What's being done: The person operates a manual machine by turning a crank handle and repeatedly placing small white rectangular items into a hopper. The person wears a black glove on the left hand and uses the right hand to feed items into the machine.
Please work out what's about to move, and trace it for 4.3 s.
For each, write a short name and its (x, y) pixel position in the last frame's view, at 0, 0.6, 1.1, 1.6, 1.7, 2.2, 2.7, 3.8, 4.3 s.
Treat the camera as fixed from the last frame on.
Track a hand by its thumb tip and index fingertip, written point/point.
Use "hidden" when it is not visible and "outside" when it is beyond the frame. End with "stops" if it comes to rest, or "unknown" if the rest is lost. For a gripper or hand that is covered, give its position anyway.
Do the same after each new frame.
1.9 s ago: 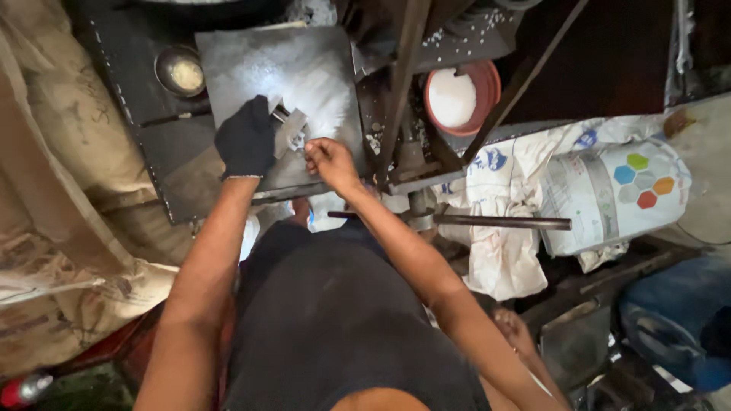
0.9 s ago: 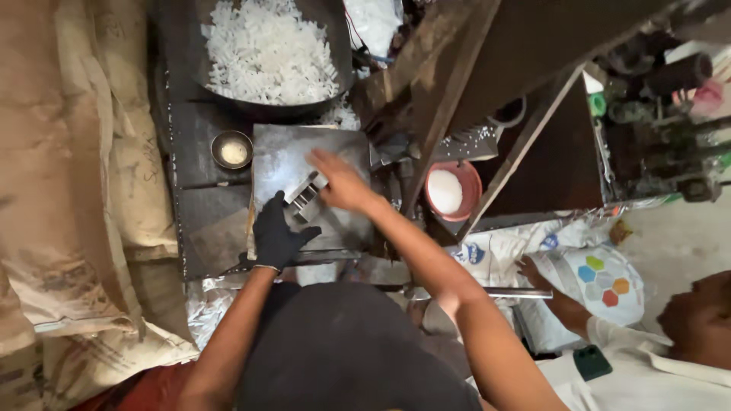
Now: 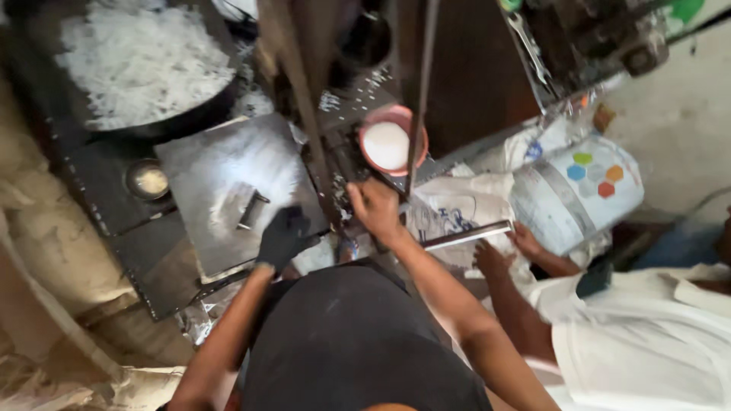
steel mold body with pins: (241, 208) (241, 208) (241, 208) (233, 200) (235, 200) (277, 143) (291, 116) (311, 129) (311, 129)
steel mold end block: (308, 226) (307, 153) (284, 209) (254, 199) (250, 204) (291, 146) (304, 121) hidden hidden
steel crank handle bar: (411, 249) (411, 249) (411, 249) (411, 249) (411, 249) (411, 249) (411, 249) (392, 252) (379, 254)
left hand: (304, 222)/(294, 210) (312, 164)/(302, 156) (274, 242)/(258, 229) (243, 222)/(213, 194) (249, 219)/(217, 196) (287, 167)/(264, 139) (300, 135)/(288, 128) (261, 215)/(266, 213) (295, 262)/(305, 255)
right hand: (349, 185)/(354, 189) (362, 180)/(365, 179) (280, 224)/(293, 188) (250, 204)/(263, 187) (261, 210)/(264, 196) (372, 174)/(375, 172) (369, 171)/(374, 174) (409, 248)/(416, 244) (408, 225)/(391, 229)

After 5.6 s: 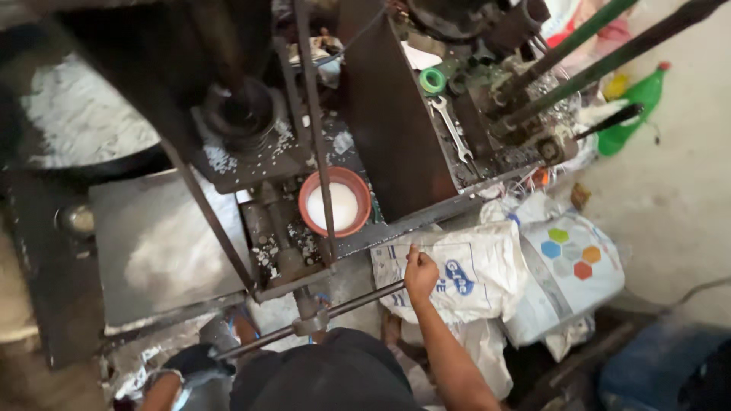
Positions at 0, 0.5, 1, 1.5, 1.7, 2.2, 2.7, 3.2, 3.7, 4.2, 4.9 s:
steel crank handle bar: (313, 321) (311, 334) (311, 334) (311, 334) (311, 334) (311, 334) (311, 334) (311, 334) (311, 315) (324, 321) (328, 314)
short black control lever: (611, 121) (611, 121) (582, 78) (587, 82) (589, 81) (595, 79) (597, 82) (598, 124) (588, 124) (594, 113) hidden
left hand: (232, 374)/(221, 367) (258, 262)/(250, 255) (252, 254)/(262, 257) (257, 253)/(267, 257) (255, 253)/(266, 255) (254, 255)/(264, 255) (256, 255)/(265, 257) (249, 251)/(248, 249) (233, 360)/(215, 354) (230, 368)/(229, 361) (238, 336)/(236, 337)
right hand: (414, 247)/(411, 257) (644, 128)/(663, 110) (576, 38)/(575, 53) (587, 34)/(587, 51) (591, 37)/(593, 42) (601, 36)/(593, 43) (585, 40)/(589, 52) (612, 113)/(607, 135) (615, 110)/(613, 113) (433, 253)/(428, 265) (446, 258)/(433, 282)

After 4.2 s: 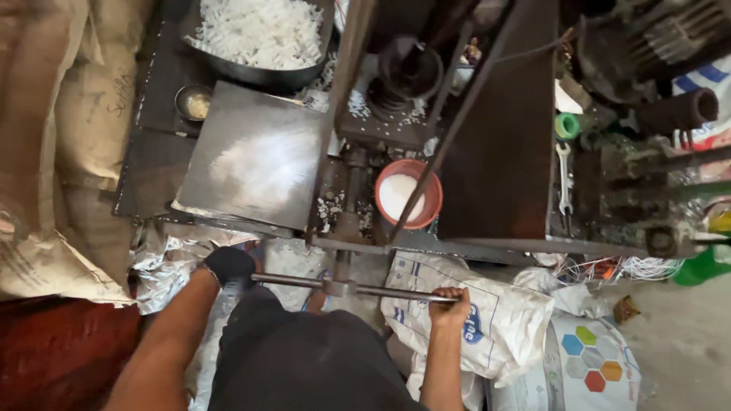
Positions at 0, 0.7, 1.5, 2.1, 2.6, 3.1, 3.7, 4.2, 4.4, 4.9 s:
steel mold body with pins: hidden hidden hidden (314, 138) (290, 135) (263, 132) (248, 143) stops
steel mold end block: hidden hidden hidden hidden hidden (268, 136) (247, 153) (261, 171) (279, 155) (321, 116)
steel crank handle bar: (340, 288) (347, 284) (342, 285) (359, 282) stops
left hand: (244, 279)/(246, 273) (263, 257)/(260, 257) (218, 176)/(197, 161) (319, 163)/(304, 134) (329, 145)/(327, 126) (262, 149)/(247, 118) (208, 180)/(213, 178) (252, 199)/(255, 175) (279, 169)/(277, 159) (334, 143)/(331, 137)
right hand: (469, 285)/(461, 293) (495, 293)/(472, 306) (234, 250)/(236, 245) (385, 148)/(387, 147) (375, 151)/(368, 152) (365, 175)/(365, 176) (231, 161)/(279, 139) (247, 186)/(282, 159) (299, 196)/(303, 190) (356, 190)/(361, 188)

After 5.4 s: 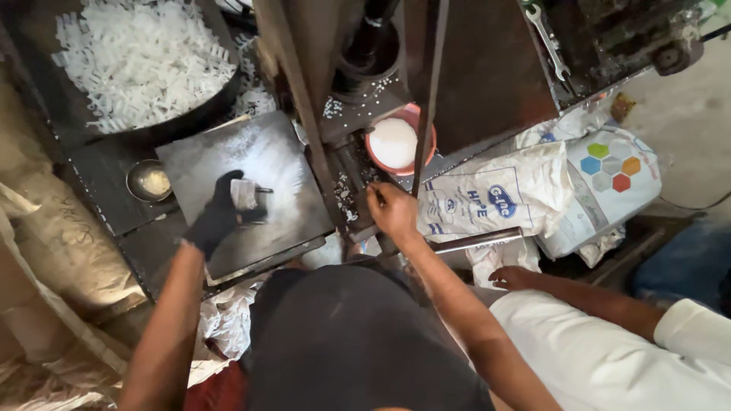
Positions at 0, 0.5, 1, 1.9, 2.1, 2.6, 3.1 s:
steel mold body with pins: (246, 195) (264, 215) (277, 205) (279, 206) (252, 212) (237, 220) (236, 216)
left hand: (261, 214)/(239, 176) (250, 198)/(263, 194) (297, 235)/(263, 174) (279, 229)/(272, 184) (258, 238)/(232, 179) (209, 204)/(216, 204) (200, 202)/(213, 200)
right hand: (369, 186)/(372, 181) (372, 187)/(374, 182) (372, 188)/(374, 183) (371, 190)/(373, 184) (365, 195)/(366, 188) (252, 224)/(256, 227) (279, 223)/(277, 226)

